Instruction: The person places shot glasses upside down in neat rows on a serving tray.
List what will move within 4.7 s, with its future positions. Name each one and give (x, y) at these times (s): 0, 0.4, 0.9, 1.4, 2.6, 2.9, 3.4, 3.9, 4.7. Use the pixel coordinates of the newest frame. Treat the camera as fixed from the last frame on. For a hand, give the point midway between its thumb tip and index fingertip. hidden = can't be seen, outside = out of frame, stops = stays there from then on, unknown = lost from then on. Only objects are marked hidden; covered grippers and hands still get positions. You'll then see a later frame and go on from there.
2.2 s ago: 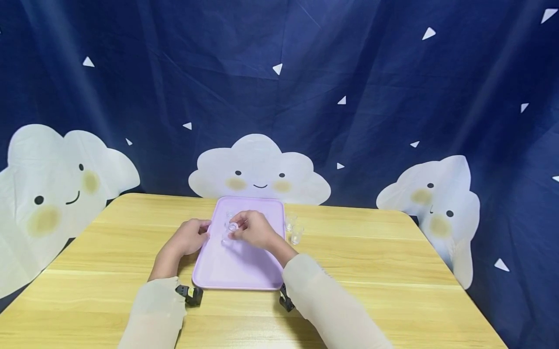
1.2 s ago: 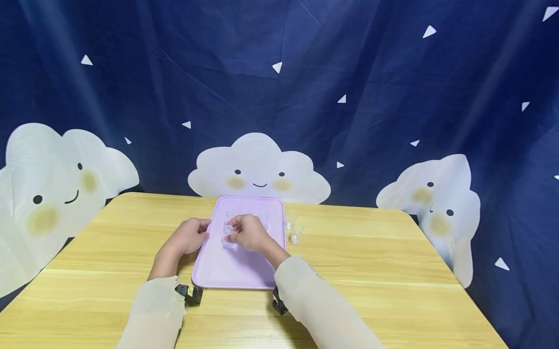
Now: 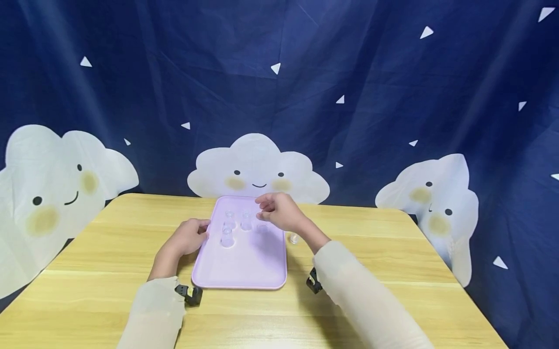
clear shot glass: (294, 238) (294, 238) (294, 238) (297, 234) (296, 233) (299, 235) (299, 233) (284, 228) (255, 230)
right hand: (254, 210) (275, 207) (297, 222) (297, 237) (293, 243) (295, 240) (296, 239) (280, 233) (253, 233)

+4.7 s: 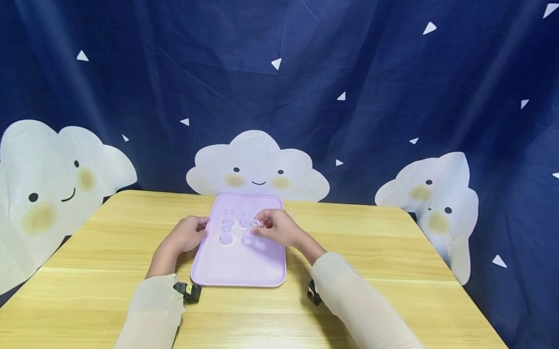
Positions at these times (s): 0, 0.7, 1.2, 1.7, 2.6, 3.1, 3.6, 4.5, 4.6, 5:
clear shot glass: (254, 228) (248, 230) (246, 232) stops
right hand: (252, 230) (245, 232) (242, 233) (254, 222) (287, 209) (290, 220) (287, 224) (288, 225) (289, 224) (290, 218)

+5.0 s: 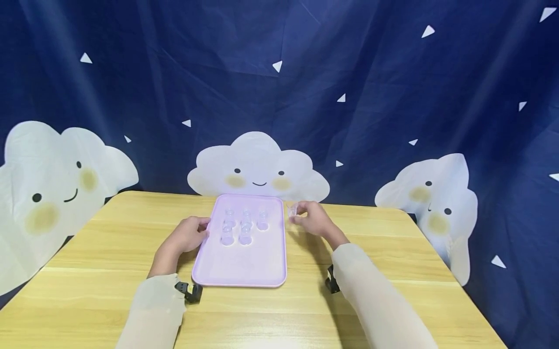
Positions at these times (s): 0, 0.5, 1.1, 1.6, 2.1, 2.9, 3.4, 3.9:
clear shot glass: (293, 211) (290, 215) (283, 223) (272, 230) (267, 232) (264, 234) stops
right hand: (290, 219) (288, 218) (280, 226) (269, 231) (263, 232) (261, 232) (261, 233) (285, 224)

